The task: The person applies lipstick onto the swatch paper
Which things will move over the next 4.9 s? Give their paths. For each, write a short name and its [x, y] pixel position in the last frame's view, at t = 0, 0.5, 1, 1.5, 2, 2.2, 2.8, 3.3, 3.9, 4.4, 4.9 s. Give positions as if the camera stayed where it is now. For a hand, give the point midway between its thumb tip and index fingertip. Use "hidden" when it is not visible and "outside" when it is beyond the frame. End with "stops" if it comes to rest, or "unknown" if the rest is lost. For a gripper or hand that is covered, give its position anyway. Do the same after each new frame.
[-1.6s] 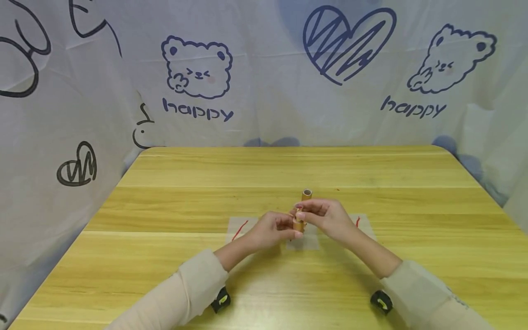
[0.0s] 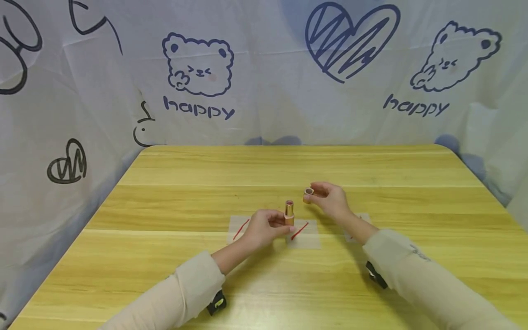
gold lipstick cap: [308, 195] [308, 196] [307, 196] [305, 197] [307, 197] [307, 198] [304, 205] [308, 203] [298, 202] stops
right hand: [304, 189] [303, 193] [303, 195] [301, 196] [302, 197] [301, 199] [302, 205] [301, 202] [293, 197] [290, 201] [290, 202]

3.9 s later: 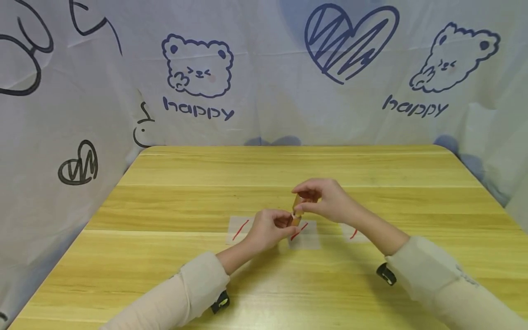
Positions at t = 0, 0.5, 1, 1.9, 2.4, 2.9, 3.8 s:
gold lipstick tube: [295, 219] [294, 220] [294, 219] [297, 208] [298, 193] stops
gold lipstick cap: [298, 203] [297, 205] [296, 206] [299, 194] [299, 182] [297, 181] [297, 186]
left hand: [293, 222] [293, 222] [293, 221] [297, 209] [297, 194] stops
right hand: [292, 198] [289, 202] [289, 203] [294, 192] [293, 181] [291, 180] [291, 185]

